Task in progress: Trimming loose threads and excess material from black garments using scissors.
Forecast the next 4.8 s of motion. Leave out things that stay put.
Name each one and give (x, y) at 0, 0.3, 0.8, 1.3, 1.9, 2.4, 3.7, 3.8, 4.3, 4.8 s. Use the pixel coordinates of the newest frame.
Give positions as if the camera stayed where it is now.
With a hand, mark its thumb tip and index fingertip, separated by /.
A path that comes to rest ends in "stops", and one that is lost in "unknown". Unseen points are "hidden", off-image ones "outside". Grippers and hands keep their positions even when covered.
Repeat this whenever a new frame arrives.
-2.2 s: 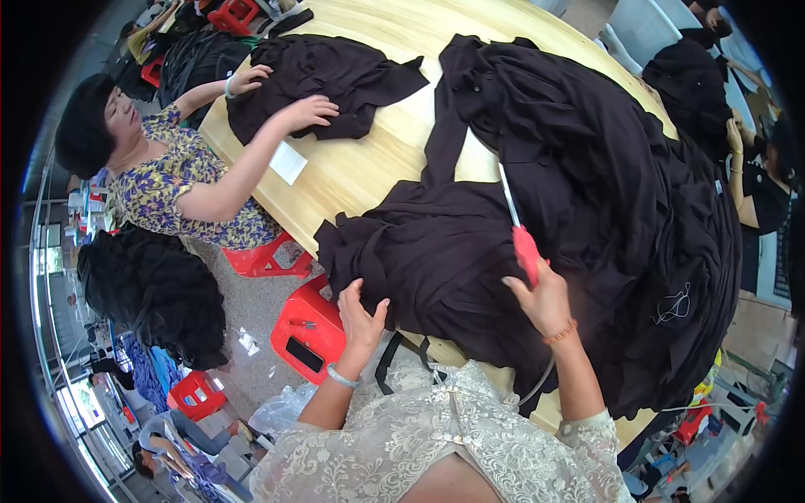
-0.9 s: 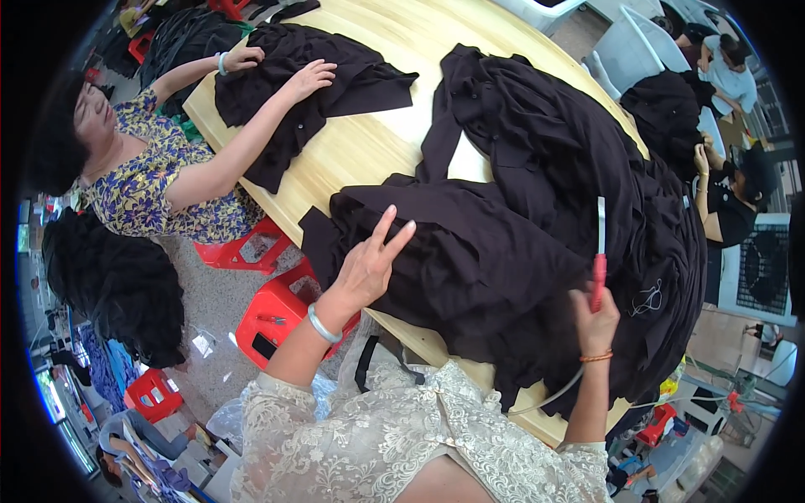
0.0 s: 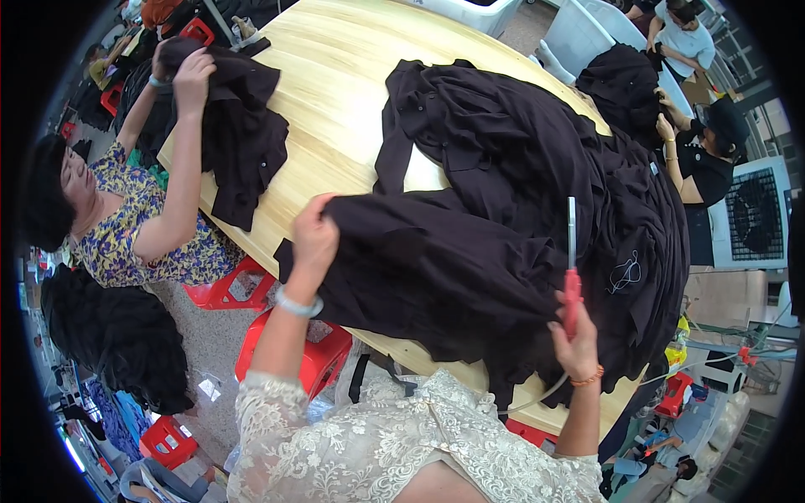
red-handled tool with a long thin rod: (572, 290) (620, 279) (533, 275) (474, 313) (475, 309) (467, 315) (469, 323) (468, 324) (453, 331) (441, 333)
black garment: (440, 264) (429, 303) (442, 267) (433, 260) (434, 263) (441, 259) (434, 267) (433, 268) (431, 265) (425, 266)
left hand: (328, 216)/(339, 198) (240, 237)/(248, 228) (384, 280)/(368, 254) (379, 245)/(391, 246) (404, 266)/(401, 265) (405, 258)/(407, 258) (356, 282)/(361, 258) (351, 285)/(356, 264) (357, 293)/(353, 279) (358, 296)/(358, 288)
right hand: (553, 328)/(561, 297) (590, 316)/(597, 282) (531, 299)/(540, 292) (481, 328)/(487, 312) (483, 325)/(486, 307) (477, 330)/(479, 314) (474, 340)/(474, 321) (474, 340)/(474, 321) (462, 345)/(459, 326) (451, 350)/(452, 332)

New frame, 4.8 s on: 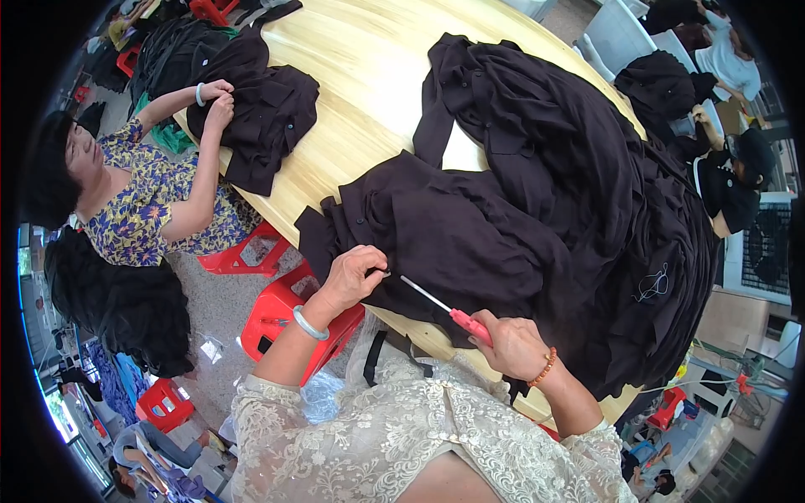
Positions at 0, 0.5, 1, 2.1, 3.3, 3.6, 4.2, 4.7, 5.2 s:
red-handled tool with a long thin rod: (465, 322) (465, 323) (447, 285) (525, 303) (636, 237) (598, 225) (473, 282) (553, 237) (529, 247)
black garment: (453, 249) (456, 249) (474, 244) (467, 262) (552, 109) (561, 117) stops
black garment: hidden hidden hidden hidden (482, 252) (482, 252) (426, 251) (456, 232) (465, 224)
left hand: (381, 275)/(381, 267) (387, 279)/(389, 271) (425, 301)/(423, 289) (431, 283)/(432, 276) outside (439, 117)/(423, 81) (357, 267)/(356, 281) (403, 225)/(385, 190) (452, 279)/(459, 247)
right hand: (474, 340)/(477, 322) (473, 342)/(473, 320) (444, 307)/(440, 291) (513, 321)/(518, 295) (626, 225)/(630, 247) (587, 241)/(597, 231) (473, 312)/(483, 299) (530, 267)/(546, 256) (511, 279)/(526, 264)

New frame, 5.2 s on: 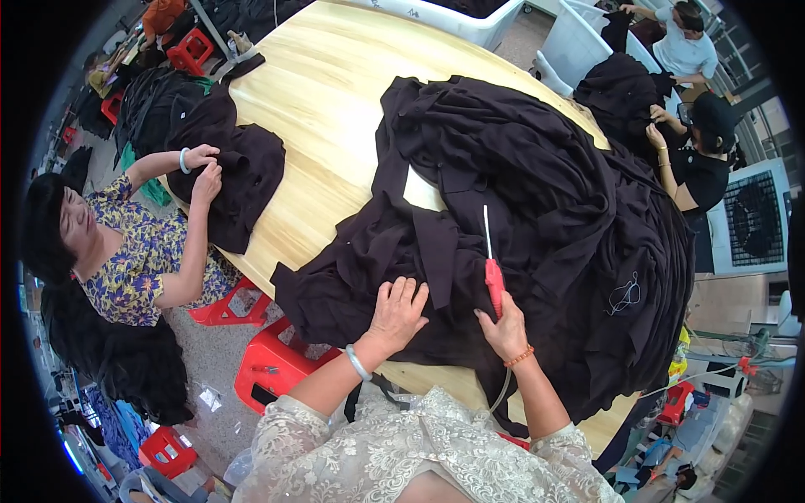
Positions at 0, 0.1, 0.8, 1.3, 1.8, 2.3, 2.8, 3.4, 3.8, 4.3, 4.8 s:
red-handled tool with a long thin rod: (494, 278) (509, 282) (576, 290) (476, 270) (511, 269) (494, 332) (470, 356) (472, 351) (465, 357) (468, 343) (443, 320)
black garment: (428, 264) (429, 265) (438, 296) (407, 320) (433, 284) (433, 281) (439, 281) (438, 279) (439, 278) (436, 278) (432, 272)
left hand: (423, 318)/(425, 287) (415, 303)/(417, 283) (370, 304)/(378, 312) (331, 396)/(338, 365) (361, 260)/(371, 259) (402, 283)/(405, 283) (412, 307)/(415, 306) (403, 288)/(409, 281) (404, 306)/(407, 301) (374, 256)/(382, 257) (382, 265)/(383, 267)
right hand: (480, 311)/(493, 295) (493, 316)/(504, 298) (556, 321)/(572, 306) (482, 310)/(483, 287) (508, 290)/(523, 291) (495, 345)/(506, 334) (477, 374)/(483, 360) (476, 367)/(481, 348) (473, 374)/(479, 356) (470, 361)/(474, 340) (452, 335)/(457, 318)

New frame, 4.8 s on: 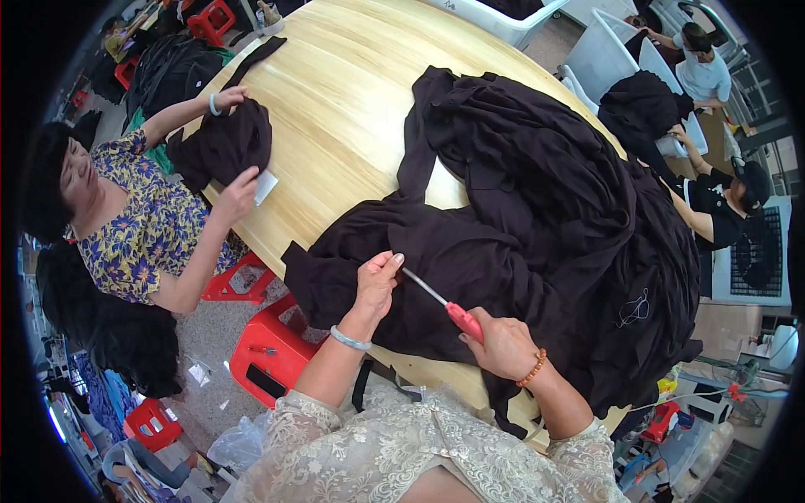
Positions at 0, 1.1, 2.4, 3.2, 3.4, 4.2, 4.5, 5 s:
red-handled tool with a long thin rod: (460, 317) (557, 284) (510, 359) (505, 366) (504, 367) (488, 369) (486, 372) (480, 379)
left hand: (401, 255)/(402, 257) (389, 283)/(404, 269) (428, 322)/(428, 306) (419, 328)/(426, 305) (427, 324)/(425, 305) (424, 329)/(426, 326) (393, 331)/(401, 320) (396, 327)/(396, 322)
right hand: (468, 332)/(474, 316) (534, 293)/(533, 285) (503, 370)/(511, 352) (500, 378)/(508, 362) (499, 380)/(505, 364) (489, 386)/(500, 374) (486, 384)/(493, 374) (480, 392)/(488, 381)

